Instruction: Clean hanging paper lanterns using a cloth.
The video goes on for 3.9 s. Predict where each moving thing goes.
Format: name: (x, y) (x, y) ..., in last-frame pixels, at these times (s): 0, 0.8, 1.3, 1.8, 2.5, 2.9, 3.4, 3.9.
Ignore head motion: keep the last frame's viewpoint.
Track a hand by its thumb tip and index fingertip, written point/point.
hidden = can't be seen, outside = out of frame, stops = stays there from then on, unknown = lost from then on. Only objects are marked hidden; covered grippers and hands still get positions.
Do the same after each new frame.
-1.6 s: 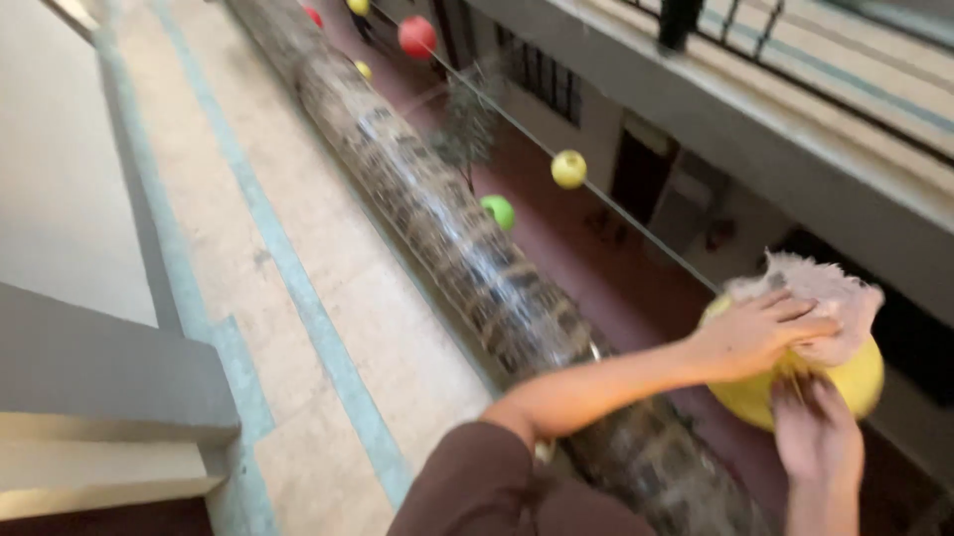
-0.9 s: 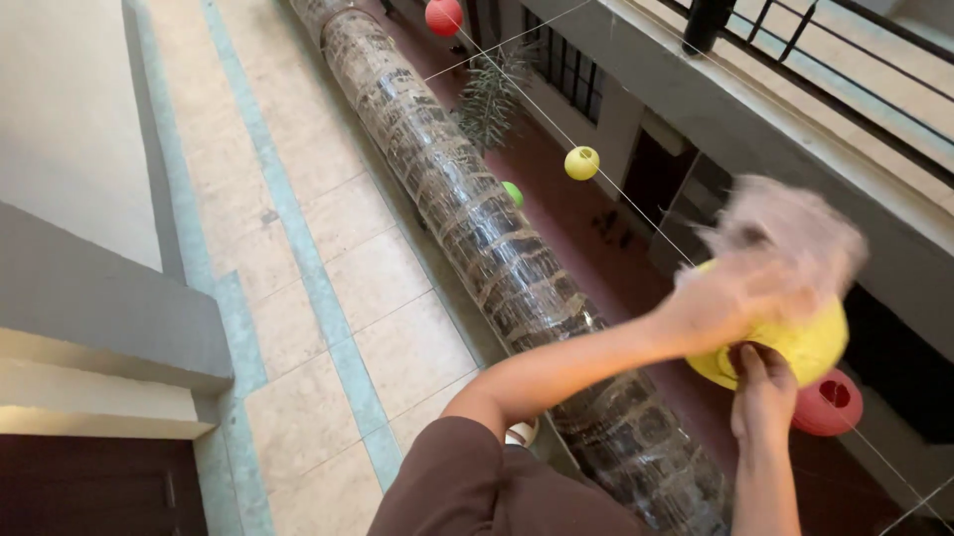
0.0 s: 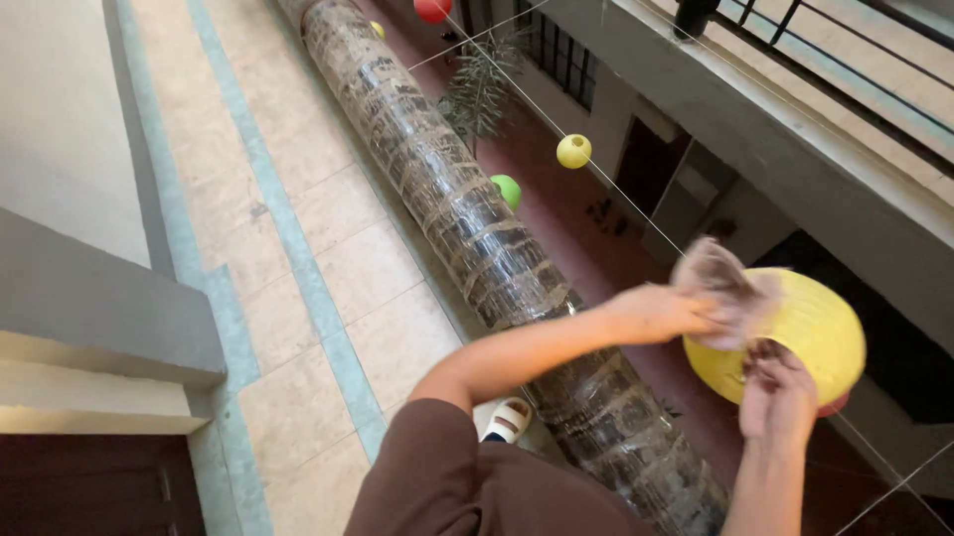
pale pink cloth: (726, 292) (696, 272) (767, 282) (773, 204) (790, 211) (707, 300) (800, 315) (829, 319)
yellow paper lantern: (778, 338) (811, 339) (746, 335) (710, 328) (722, 347) (832, 343) (765, 350) (728, 327)
left hand: (692, 320)/(707, 319) (674, 295)/(688, 289) (715, 303)/(767, 295) (721, 235)/(763, 216) (750, 260)/(797, 252) (709, 301)/(704, 312) (728, 329)/(777, 344) (761, 341)/(805, 340)
right hand: (762, 363)/(772, 332) (789, 376)/(808, 350) (761, 365)/(765, 346) (757, 361)/(760, 350) (725, 362)/(726, 344) (808, 369)/(816, 351) (745, 367)/(752, 351) (706, 372)/(716, 358)

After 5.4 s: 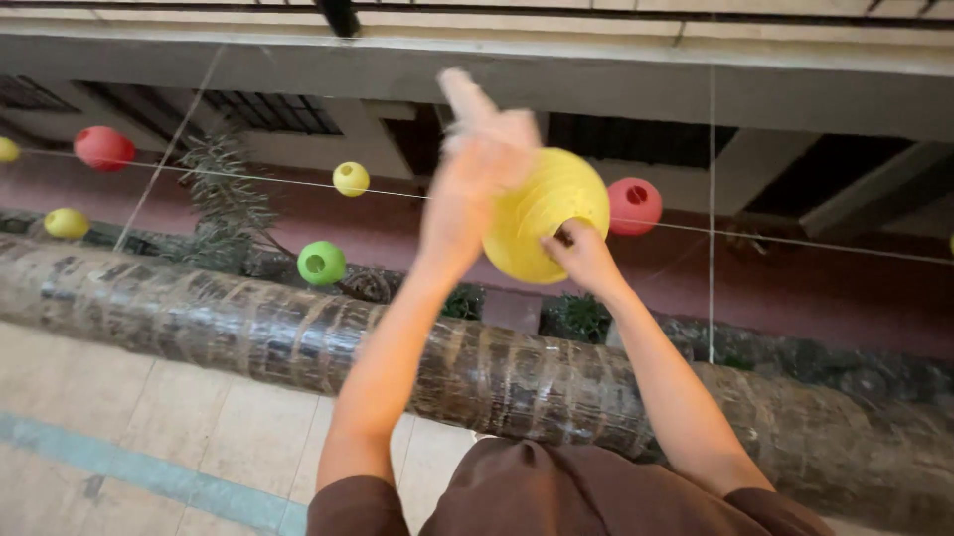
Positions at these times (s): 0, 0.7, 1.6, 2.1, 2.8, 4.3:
pale pink cloth: (489, 131) (518, 176) (456, 218) (484, 231) (466, 281) (575, 142)
yellow paper lantern: (544, 214) (570, 221) (552, 263) (555, 256) (537, 261) (585, 200)
left hand: (497, 183)/(514, 155) (513, 228)/(529, 200) (512, 221)/(514, 206) (552, 266)/(527, 221) (529, 252)/(521, 252) (582, 237)/(598, 204)
right hand: (548, 237)/(551, 237) (558, 260)/(567, 248) (570, 309)/(569, 301) (584, 300)/(565, 284) (572, 282)/(545, 265) (616, 219)/(602, 212)

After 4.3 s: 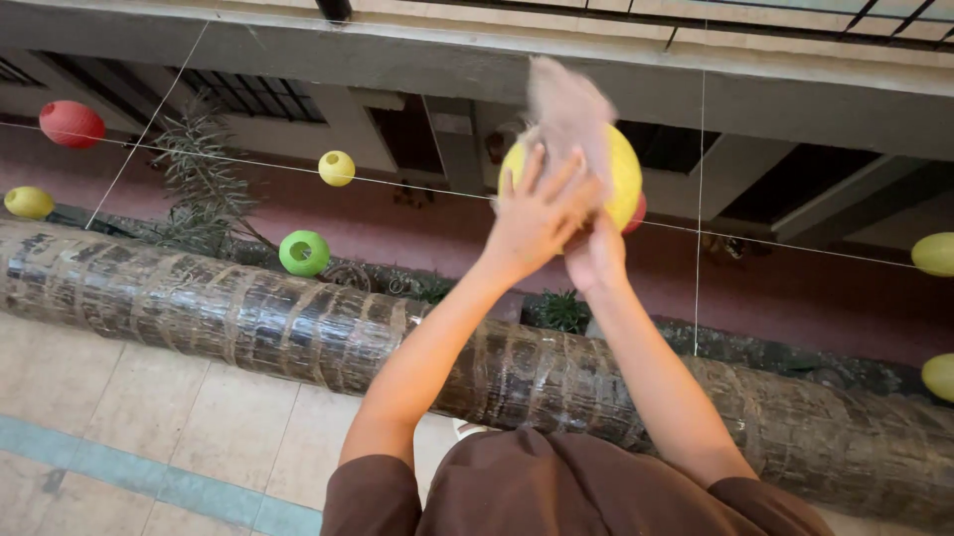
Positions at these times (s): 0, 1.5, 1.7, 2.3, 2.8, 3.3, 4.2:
pale pink cloth: (569, 119) (604, 136) (538, 187) (560, 163) (542, 181) (543, 179) (540, 206)
yellow paper lantern: (574, 182) (621, 228) (614, 226) (612, 220) (549, 254) (571, 229) (576, 184)
left hand: (573, 212)/(590, 180) (569, 184)/(586, 172) (540, 162)/(544, 160) (552, 194)/(559, 175) (546, 207)/(554, 178) (548, 207)/(550, 189) (526, 249)/(542, 240)
right hand: (603, 200)/(590, 193) (605, 266)/(612, 258) (625, 252)/(630, 252) (657, 217)/(658, 219) (568, 251)/(572, 252) (571, 242)/(578, 238) (599, 184)/(595, 188)

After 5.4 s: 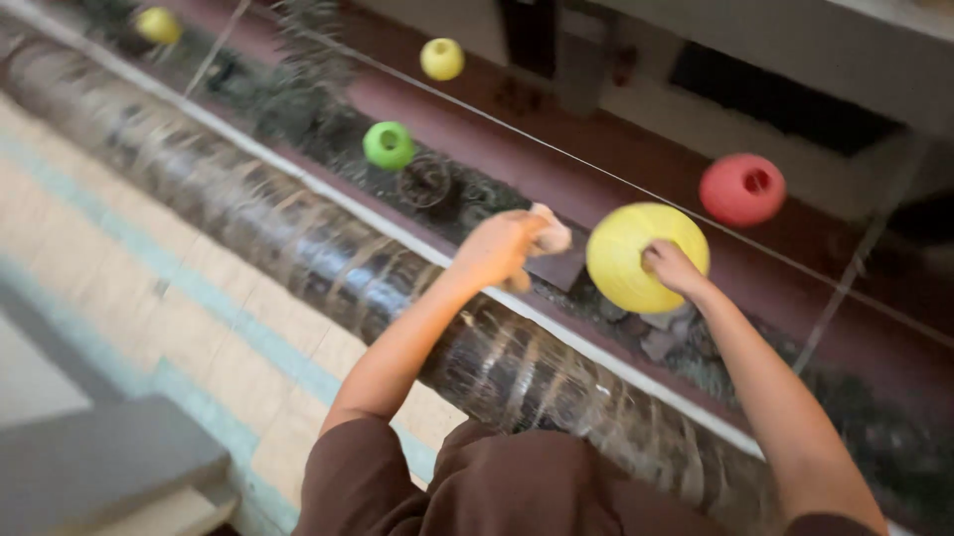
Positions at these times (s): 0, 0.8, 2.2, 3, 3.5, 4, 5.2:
pale pink cloth: (543, 238) (556, 253) (563, 248) (598, 202) (645, 177) (605, 151) (626, 171)
yellow paper lantern: (647, 258) (632, 257) (661, 237) (636, 243) (626, 215) (634, 209) (630, 202)
left hand: (526, 251)/(545, 224) (607, 259)/(629, 245) (608, 255)/(636, 237) (614, 208)/(633, 174) (631, 209)/(645, 168) (615, 191)/(629, 169) (608, 226)/(632, 192)
right hand: (643, 253)/(641, 253) (626, 263)/(617, 257) (635, 247)/(635, 236) (631, 249)/(646, 234) (662, 235)/(662, 198) (668, 236)/(666, 198) (656, 229)/(637, 177)

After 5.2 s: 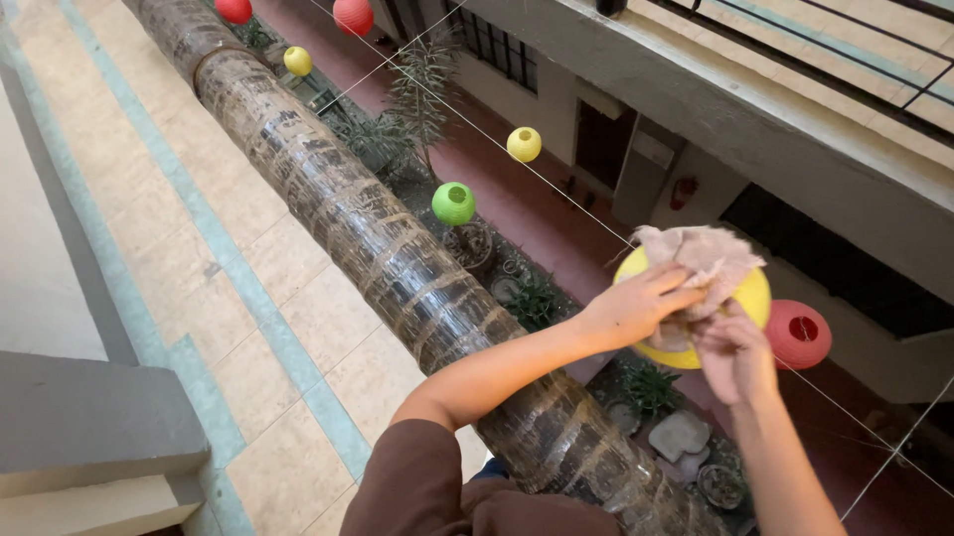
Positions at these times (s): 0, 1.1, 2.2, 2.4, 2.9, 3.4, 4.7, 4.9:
pale pink cloth: (701, 271) (621, 292) (620, 294) (623, 295) (664, 318) (663, 388) (566, 372) (546, 385)
yellow paper lantern: (692, 302) (692, 342) (719, 364) (707, 363) (707, 363) (707, 363) hidden hidden
left hand: (670, 315)/(702, 289) (598, 312)/(627, 301) (610, 318)/(633, 295) (613, 318)/(636, 296) (650, 320)/(683, 315) (647, 381)/(688, 382) (559, 357)/(587, 345) (542, 363)/(564, 348)
right hand: (713, 331)/(704, 282) (682, 349)/(688, 341) (720, 397)/(725, 391) (741, 423)/(740, 411) (869, 471)/(885, 447) outside outside outside/(667, 517)

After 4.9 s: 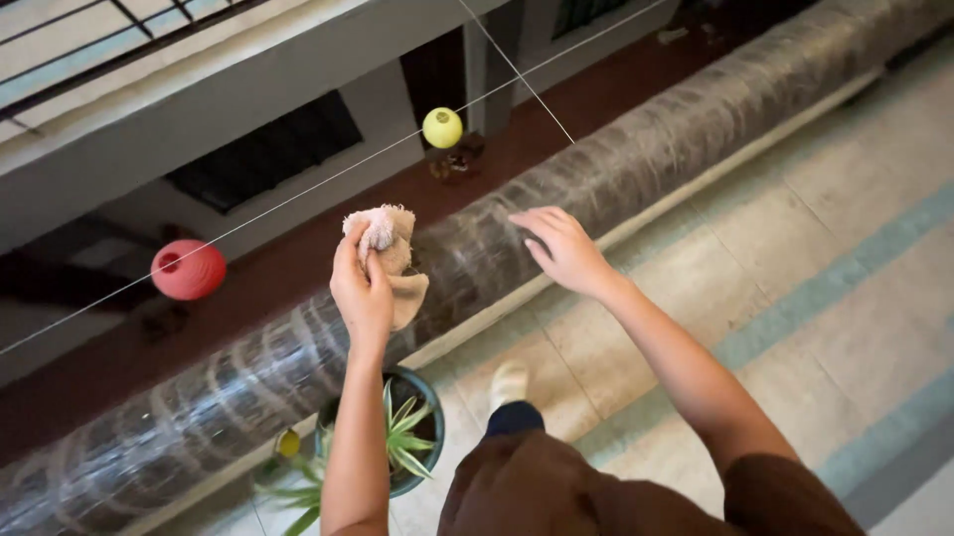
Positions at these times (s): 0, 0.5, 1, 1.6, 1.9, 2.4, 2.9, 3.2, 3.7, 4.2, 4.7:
pale pink cloth: (389, 256) (434, 238) (400, 257) (405, 263) (414, 253) (329, 244) (374, 276) (371, 263) (378, 223) (347, 238) (321, 134)
yellow paper lantern: hidden (493, 182) (493, 182) (493, 182) (499, 205) (374, 145) (389, 194) (297, 132) (240, 86) (296, 123) (313, 160)
left hand: (369, 251)/(364, 226) (414, 243)/(408, 228) (402, 274)/(389, 260) (410, 276)/(397, 261) (415, 264)/(403, 250) (372, 227)/(368, 210) (395, 260)/(399, 254) (373, 212)/(370, 203) (416, 204)/(407, 180) (399, 213)/(389, 189) (388, 180)/(375, 136)
right hand: (530, 242)/(515, 217) (531, 142)/(525, 128) (522, 174)/(524, 177) (530, 171)/(527, 171) (508, 193)/(501, 192) (424, 124)/(406, 116) (471, 51)/(447, 48) (518, 125)/(544, 92) (429, 156)/(417, 151) (418, 163)/(403, 168) (426, 171)/(400, 180)

